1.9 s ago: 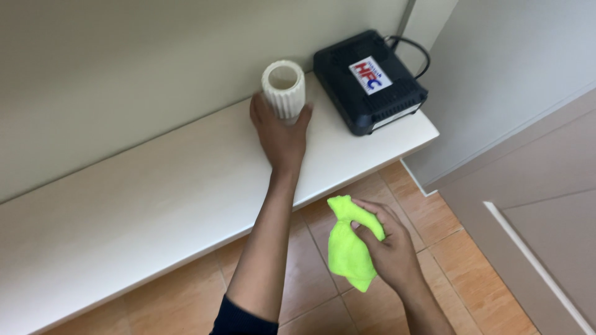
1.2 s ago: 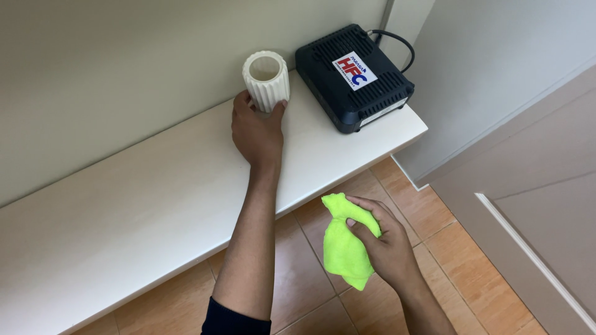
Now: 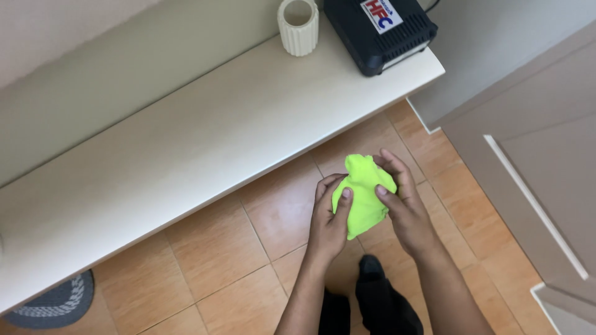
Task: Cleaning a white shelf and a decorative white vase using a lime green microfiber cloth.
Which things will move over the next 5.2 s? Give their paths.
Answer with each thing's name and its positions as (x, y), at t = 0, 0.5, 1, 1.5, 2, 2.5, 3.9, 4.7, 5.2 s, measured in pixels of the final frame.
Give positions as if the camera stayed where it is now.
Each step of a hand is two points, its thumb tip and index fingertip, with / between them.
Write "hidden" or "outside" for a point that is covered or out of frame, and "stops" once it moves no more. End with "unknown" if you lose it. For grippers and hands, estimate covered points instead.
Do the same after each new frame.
lime green microfiber cloth: (363, 196) (392, 223) outside hidden hidden hidden hidden hidden hidden
left hand: (347, 189)/(350, 177) (353, 204)/(365, 199) unknown
right hand: (379, 186)/(383, 153) (412, 214)/(410, 184) unknown

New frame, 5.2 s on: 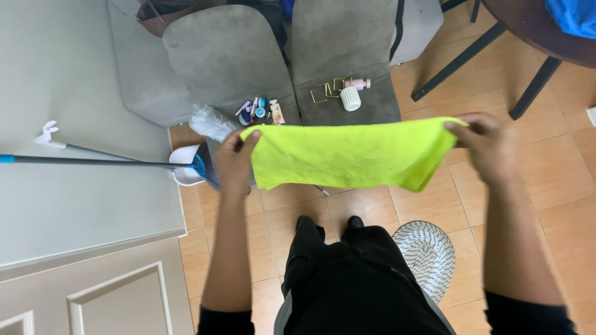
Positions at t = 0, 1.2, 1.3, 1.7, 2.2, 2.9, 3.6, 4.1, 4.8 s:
lime green microfiber cloth: (352, 154) (351, 164) (343, 163) (323, 153) (327, 115) (350, 130) (347, 104) (354, 120) (393, 146)
short white ribbed vase: (350, 99) (350, 99) (350, 99) (350, 99) (350, 99) (350, 99) (350, 99) (350, 99) (350, 112)
left hand: (260, 134)/(259, 132) (345, 159)/(350, 151) (334, 154)/(337, 148) (287, 137)/(292, 131) (277, 98)/(285, 93) (314, 109)/(322, 111) (349, 114)/(352, 120) (349, 100)/(352, 108) (355, 114)/(352, 115)
right hand: (452, 125)/(452, 121) (370, 175)/(370, 162) (366, 179)/(366, 164) (374, 151)/(371, 140) (379, 112)/(380, 110) (381, 106)/(366, 111) (351, 101)/(353, 92) (360, 113)/(357, 109) (398, 148)/(397, 143)

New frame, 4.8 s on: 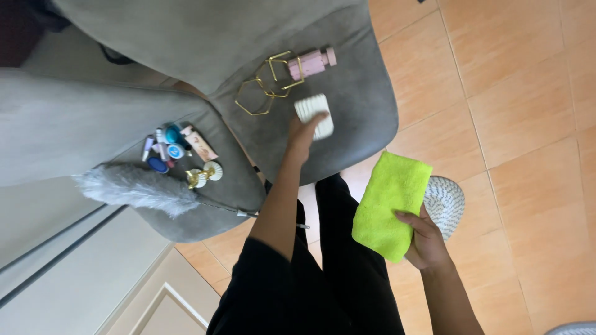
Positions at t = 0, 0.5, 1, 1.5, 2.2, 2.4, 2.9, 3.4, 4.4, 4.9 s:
lime green microfiber cloth: (391, 204) (405, 331) outside outside outside outside outside outside outside hidden
short white ribbed vase: (315, 116) (242, 316) outside outside outside outside outside outside outside outside
left hand: (325, 115)/(321, 108) (224, 305)/(269, 259) outside outside outside outside outside outside outside outside
right hand: (399, 215)/(396, 188) outside/(417, 327) outside outside outside outside unknown

